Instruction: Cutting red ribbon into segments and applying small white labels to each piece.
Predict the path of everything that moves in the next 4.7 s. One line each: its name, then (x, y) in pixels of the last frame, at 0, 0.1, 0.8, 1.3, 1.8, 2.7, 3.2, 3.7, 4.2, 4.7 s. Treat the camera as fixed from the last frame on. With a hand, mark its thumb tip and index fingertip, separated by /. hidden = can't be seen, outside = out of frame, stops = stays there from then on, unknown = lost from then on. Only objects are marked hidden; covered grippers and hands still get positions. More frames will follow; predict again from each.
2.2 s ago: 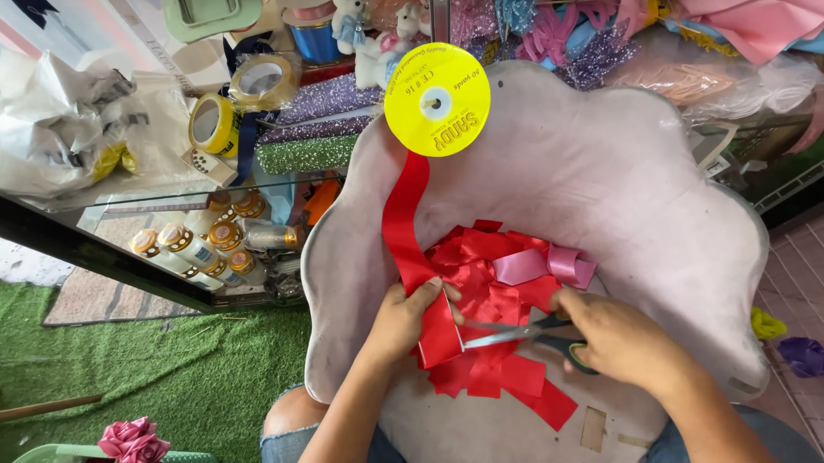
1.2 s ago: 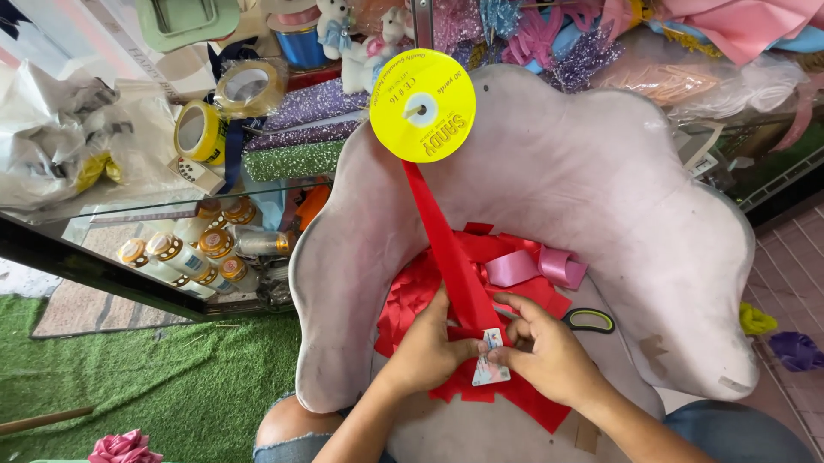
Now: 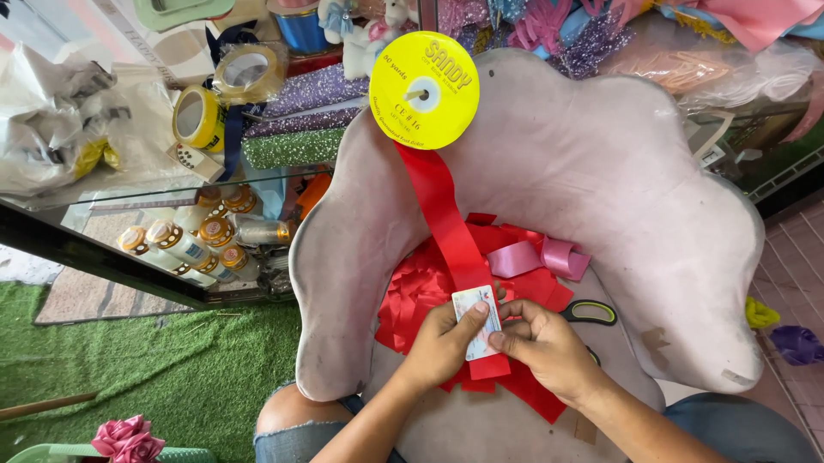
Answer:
black-handled scissors: (577, 313) (577, 313) (577, 313) (577, 313) (577, 313) (577, 313) (540, 321) (534, 328) (533, 327) (528, 332)
small white printed card: (478, 322) (474, 328) (473, 338) (491, 353) (489, 315) (476, 355) (460, 337) (464, 343) stops
long red ribbon: (451, 238) (445, 241) (433, 247) (436, 251) (432, 254) (440, 253) (407, 250) (413, 243) stops
left hand: (483, 305)/(503, 296) (477, 304)/(493, 280) (476, 305)/(492, 287) (495, 402)/(509, 302) (491, 328)/(469, 348) (480, 311)/(506, 310) (446, 286)/(472, 287) (451, 294)/(474, 300) stops
right hand: (490, 336)/(492, 321) (486, 341)/(486, 327) (484, 356)/(481, 329) (498, 360)/(492, 329) (551, 282)/(521, 304) (486, 338)/(480, 356) (583, 327)/(564, 308) (579, 329)/(556, 311) (585, 342)/(557, 330) (577, 339)/(558, 336)

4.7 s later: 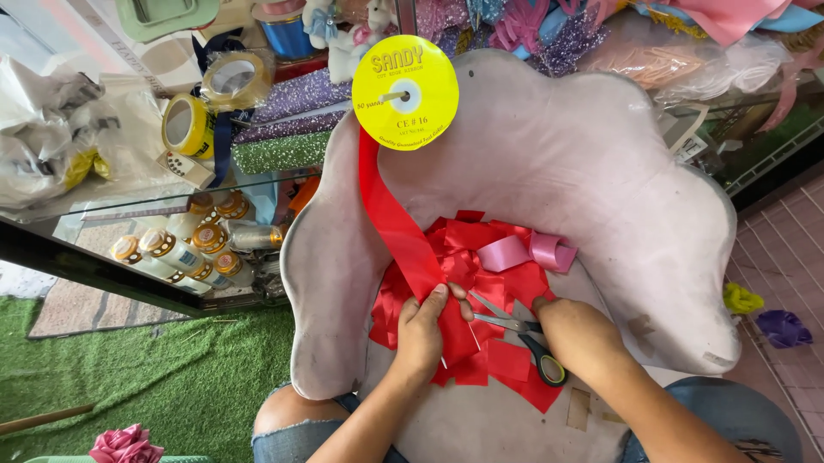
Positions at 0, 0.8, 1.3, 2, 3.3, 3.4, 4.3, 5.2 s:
black-handled scissors: (520, 325) (528, 325) (523, 310) (524, 308) (481, 345) (481, 344) (476, 347) (469, 355)
small white printed card: (458, 333) (450, 328) (432, 319) (433, 320) (433, 334) stops
long red ribbon: (404, 242) (395, 240) (375, 241) (376, 242) (412, 229) (412, 230) (423, 220) (411, 238)
left hand: (442, 286)/(463, 298) (434, 279)/(453, 293) (413, 268)/(432, 280) (415, 267)/(434, 281) (433, 280)/(451, 301) stops
right hand: (568, 331)/(550, 329) (588, 346)/(550, 325) (574, 325)/(534, 289) (580, 311)/(535, 284) (533, 342)/(491, 325) (532, 347)/(493, 327) (519, 351)/(487, 333) (507, 365)/(486, 345)

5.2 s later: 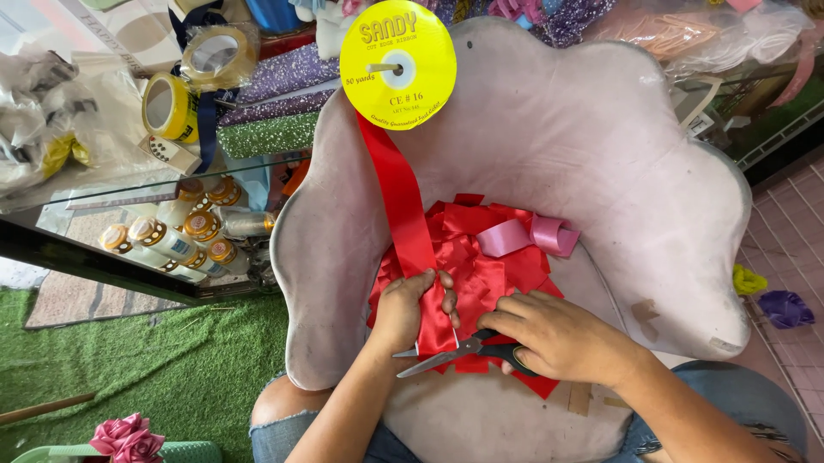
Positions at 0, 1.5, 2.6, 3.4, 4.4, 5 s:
black-handled scissors: (470, 346) (528, 310) (551, 301) stops
small white printed card: (435, 327) (431, 310) (482, 358) (472, 319) (485, 338) (478, 300)
long red ribbon: (408, 225) (381, 232) (419, 248) (420, 237) (419, 235) (433, 223)
left hand: (432, 272)/(450, 291) (424, 274)/(435, 258) (433, 311)/(436, 254) (477, 292)/(498, 280) (483, 395)/(493, 291) (493, 312)/(526, 345)
right hand: (508, 354)/(487, 334) (578, 313)/(562, 308) (493, 359)/(519, 355) (480, 324)/(475, 342) (488, 336)/(494, 354) (509, 298)/(501, 285)

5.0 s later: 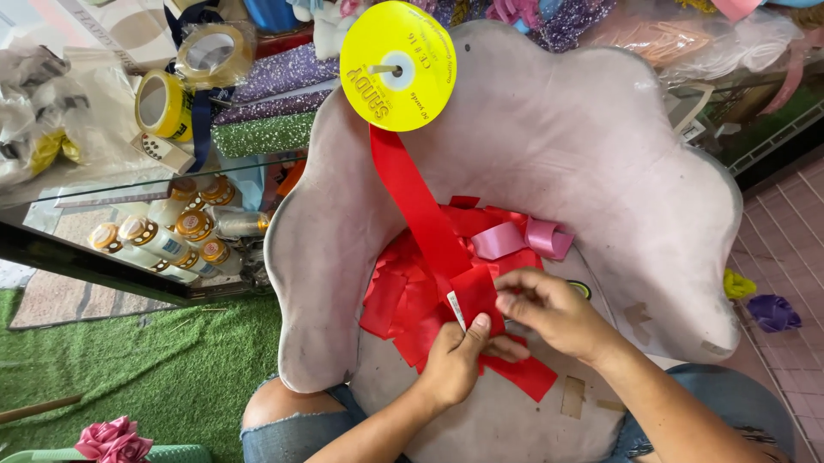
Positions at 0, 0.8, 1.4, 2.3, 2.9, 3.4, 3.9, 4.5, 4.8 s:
black-handled scissors: (577, 291) (577, 291) (518, 315) (537, 293) (514, 302) (502, 307) (483, 326) stops
small white printed card: (471, 302) (462, 337) (442, 318) (430, 311) (428, 310) (429, 314) (438, 319) (432, 325) (433, 323)
long red ribbon: (427, 225) (419, 236) (389, 235) (387, 228) (386, 229) (394, 227) stops
left hand: (486, 314)/(519, 347) (458, 293)/(484, 296) (422, 272)/(448, 272) (416, 263)/(445, 270) (414, 261)/(441, 270) (420, 262)/(444, 276) (431, 267)/(453, 281) (428, 268)/(451, 284) (427, 267)/(448, 284)
right hand: (502, 300)/(494, 288) (470, 327)/(461, 340) (564, 312)/(537, 299) (578, 318)/(549, 293) (573, 297)/(525, 276) (560, 299)/(512, 280) (539, 313)/(494, 298) (543, 317)/(496, 310) (540, 320)/(496, 312)

